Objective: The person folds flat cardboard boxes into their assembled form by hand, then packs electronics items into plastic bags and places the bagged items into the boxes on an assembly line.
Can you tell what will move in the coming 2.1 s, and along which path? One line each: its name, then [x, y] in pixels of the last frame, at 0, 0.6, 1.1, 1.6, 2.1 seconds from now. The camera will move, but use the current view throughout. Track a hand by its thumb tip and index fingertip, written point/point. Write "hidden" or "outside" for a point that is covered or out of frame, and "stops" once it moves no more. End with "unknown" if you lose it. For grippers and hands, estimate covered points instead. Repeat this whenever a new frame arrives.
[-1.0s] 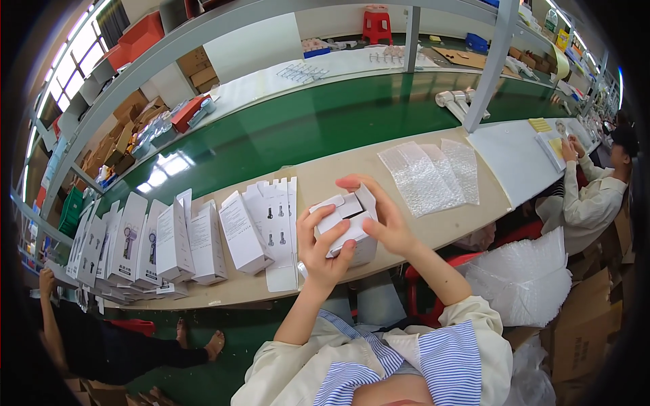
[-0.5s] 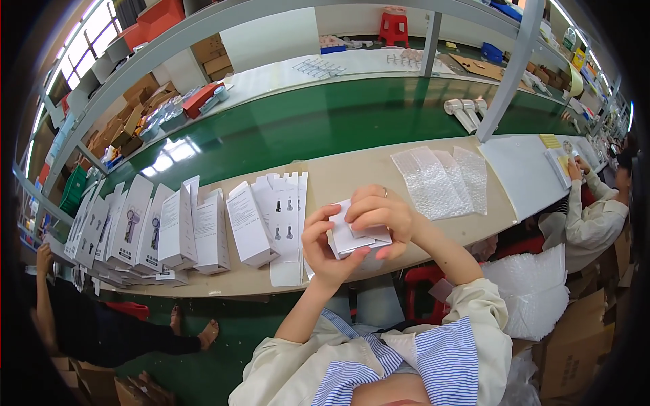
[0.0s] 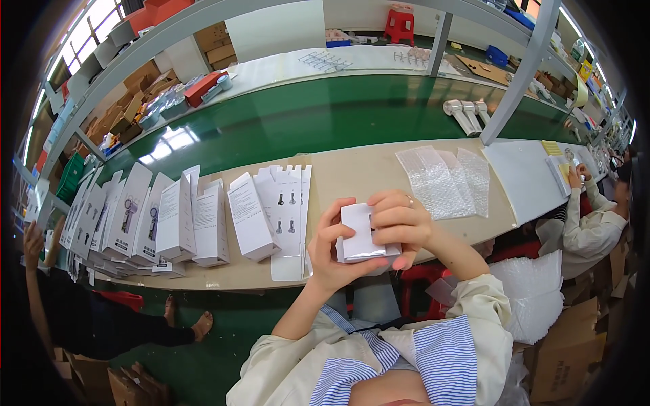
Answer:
assembled white cardboard box: [364, 233] [303, 266] [202, 218] stops
flat white printed box blanks: [287, 218] [287, 218] [279, 221] [320, 225] [331, 226]
left hand: [387, 264]/[354, 231] [324, 281]/[259, 262] [232, 259]/[197, 270] [308, 239]/[279, 221] [324, 230]/[300, 216]
right hand: [389, 273]/[375, 239] [405, 257]/[404, 190] [294, 223]/[292, 202] [338, 240]/[339, 206] [357, 235]/[357, 201]

